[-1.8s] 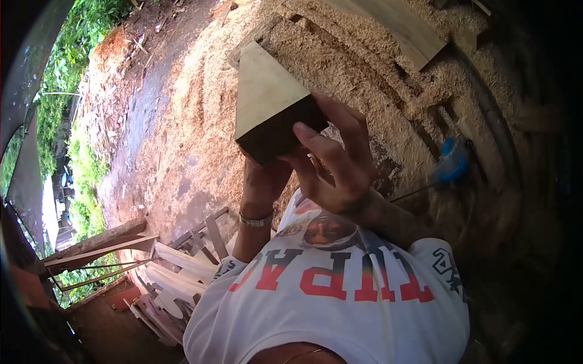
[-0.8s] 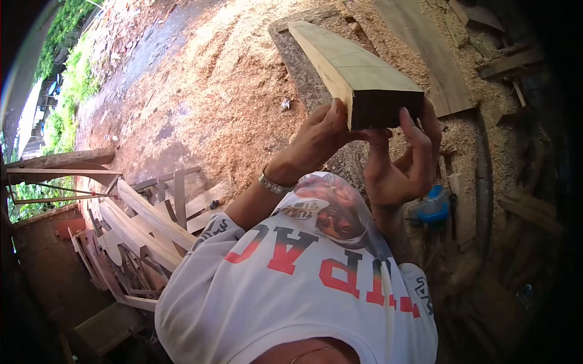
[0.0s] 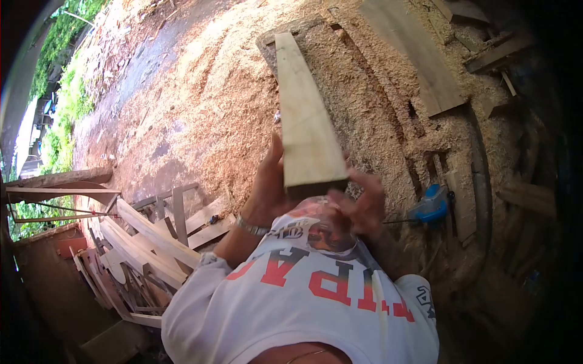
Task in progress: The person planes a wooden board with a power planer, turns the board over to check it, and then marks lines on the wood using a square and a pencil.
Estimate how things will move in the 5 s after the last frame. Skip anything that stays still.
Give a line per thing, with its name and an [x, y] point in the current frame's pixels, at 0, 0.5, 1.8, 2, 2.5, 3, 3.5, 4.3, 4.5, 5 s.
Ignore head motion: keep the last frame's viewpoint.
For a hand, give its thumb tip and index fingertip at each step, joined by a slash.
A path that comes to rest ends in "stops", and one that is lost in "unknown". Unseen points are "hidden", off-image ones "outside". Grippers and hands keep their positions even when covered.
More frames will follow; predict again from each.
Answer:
curved pale wooden board: [305, 118] [262, 131] [184, 123] [187, 116] [185, 116] [195, 120] [201, 164] [243, 179] [250, 170] [321, 158]
left hand: [271, 132]/[328, 140] [245, 194]/[250, 198] [131, 184]/[150, 169] [139, 162]/[147, 162] [123, 154]/[131, 155] [226, 177]/[234, 173] [263, 206]/[270, 196] [247, 175]/[254, 184] [232, 172]/[240, 189] [299, 120]/[302, 130]
right hand: [324, 204]/[332, 190] [308, 189]/[308, 183] [220, 77]/[225, 76] [216, 65]/[222, 65] [223, 73]/[238, 77] [197, 86]/[216, 77] [185, 130]/[195, 114] [201, 177]/[201, 178] [230, 177]/[230, 181] [289, 199]/[288, 206]

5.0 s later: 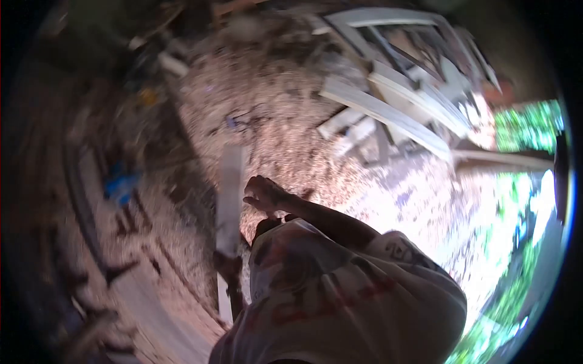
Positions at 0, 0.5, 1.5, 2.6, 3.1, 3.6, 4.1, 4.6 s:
curved pale wooden board: [229, 227] [206, 238] [202, 234] hidden hidden hidden hidden hidden
left hand: [252, 263]/[248, 252] [210, 246]/[198, 242] [210, 231]/[192, 234] [405, 185]/[401, 185] [475, 171]/[472, 171] [466, 137]/[464, 139] [467, 115]/[463, 115] [483, 160]/[482, 162]
right hand: [248, 202]/[249, 192] [320, 191]/[325, 196] [317, 207]/[317, 209] [404, 237]/[402, 235] [462, 204]/[458, 204] [477, 167]/[474, 171] [474, 108]/[474, 109] [465, 77]/[466, 78]

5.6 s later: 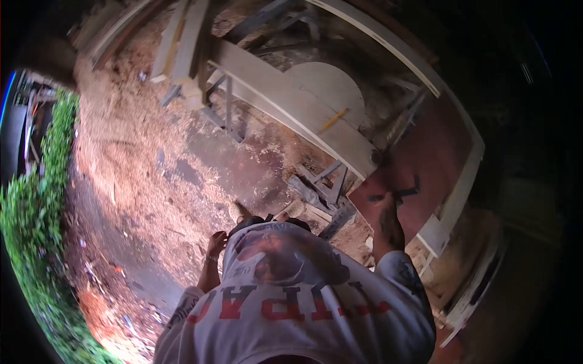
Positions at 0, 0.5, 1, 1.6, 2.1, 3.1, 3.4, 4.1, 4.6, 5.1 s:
curved pale wooden board: hidden hidden hidden hidden hidden [124, 23] [124, 23] [124, 23] [126, 20] [129, 11]
metal try square: [399, 193] [402, 208] [402, 204] [392, 192] [167, 137] [110, 45] [123, 26] outside outside outside
orange pencil: hidden hidden hidden [359, 209] [184, 165] hidden hidden hidden hidden hidden
left hand: [224, 231]/[227, 231] [225, 229]/[228, 228] [218, 216]/[221, 217] [216, 241]/[216, 239] [135, 197]/[141, 199] [104, 123]/[107, 124] [87, 86]/[89, 88] [120, 30]/[120, 29] [128, 15]/[129, 10] [129, 5]/[129, 6]
right hand: [388, 189]/[382, 191] [393, 213]/[389, 211] [389, 212]/[387, 211] [367, 192]/[368, 190] [181, 169]/[182, 169] [116, 47]/[117, 53] [128, 30]/[128, 33] outside/[146, 0] outside [138, 0]/[137, 2]

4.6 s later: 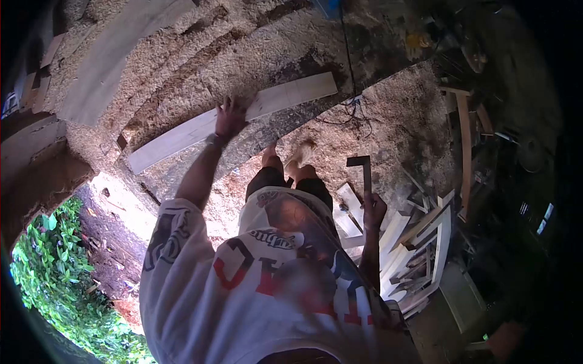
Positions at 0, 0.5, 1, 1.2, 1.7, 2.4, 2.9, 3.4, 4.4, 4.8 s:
curved pale wooden board: [232, 114] [250, 100] [260, 94] [261, 93] [263, 89] stops
metal try square: [367, 180] [300, 95] [282, 94] stops
orange pencil: hidden hidden hidden [318, 99] [298, 88] [293, 92] stops
left hand: [252, 124]/[251, 96] [259, 89]/[256, 84] [269, 83]/[270, 73] stops
right hand: [368, 192]/[365, 202] [306, 112]/[304, 119] [299, 112]/[295, 113] [331, 79]/[308, 96] [293, 89]/[292, 81] [290, 92]/[288, 81] stops

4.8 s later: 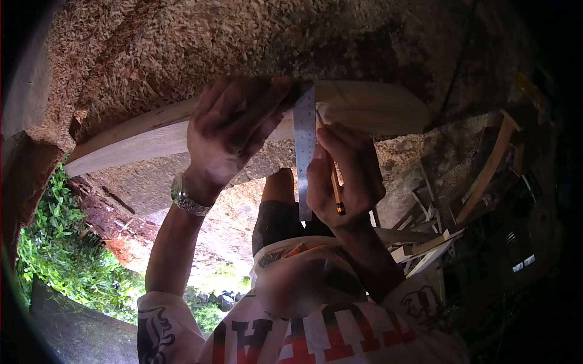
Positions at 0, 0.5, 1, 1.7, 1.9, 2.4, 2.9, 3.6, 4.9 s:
curved pale wooden board: [255, 114] [255, 114] [255, 114] [255, 114] [255, 114] [255, 114] [255, 114] [240, 122] [229, 218]
metal try square: [304, 139] [305, 139] [305, 137] [304, 139] [304, 139] [303, 141] [303, 146] [403, 162] [314, 210]
orange pencil: [332, 167] [334, 166] [334, 164] [343, 189] [341, 159] [343, 170] [344, 182] [397, 204] [358, 248]
left hand: [278, 110]/[287, 81] [280, 105]/[289, 77] [281, 105]/[287, 77] [280, 104]/[285, 80] [280, 105]/[285, 80] [278, 105]/[284, 79] [275, 105]/[280, 82] [274, 111]/[264, 68] [290, 260]/[273, 186]
right hand: [320, 152]/[325, 132] [327, 146]/[326, 127] [319, 147]/[326, 127] [332, 172]/[330, 153] [329, 142]/[329, 124] [328, 148]/[327, 132] [326, 165]/[329, 145] [398, 176]/[377, 178] [344, 233]/[351, 235]

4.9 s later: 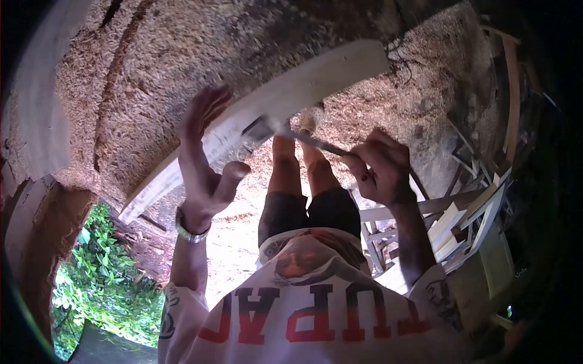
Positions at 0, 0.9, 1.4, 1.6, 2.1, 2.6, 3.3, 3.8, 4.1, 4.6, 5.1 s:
metal try square: [296, 136] [274, 111] [285, 124] [289, 127] [291, 127] [291, 122] [290, 121] [294, 123] [298, 127] [296, 125] [293, 124]
orange pencil: [372, 172] hidden hidden [338, 147] [346, 144] [335, 150] [332, 139] [342, 142] [342, 150] [338, 150] [336, 144]
left hand: [249, 168]/[220, 100] [289, 142]/[295, 129] [280, 139]/[286, 124] [280, 140]/[289, 123] [285, 142]/[292, 124] [281, 140]/[290, 123] [278, 140]/[289, 123] [281, 140]/[291, 123] [286, 143]/[292, 124] [281, 139]/[292, 124] [282, 138]/[295, 123]
right hand: [345, 156]/[356, 158] [293, 133]/[289, 127] [305, 132]/[294, 128] [356, 118]/[318, 119] [334, 130]/[325, 117] [319, 139]/[315, 124] [309, 137]/[310, 125] [322, 135]/[320, 120] [324, 143]/[320, 128] [321, 142]/[317, 127] [317, 136]/[314, 122]

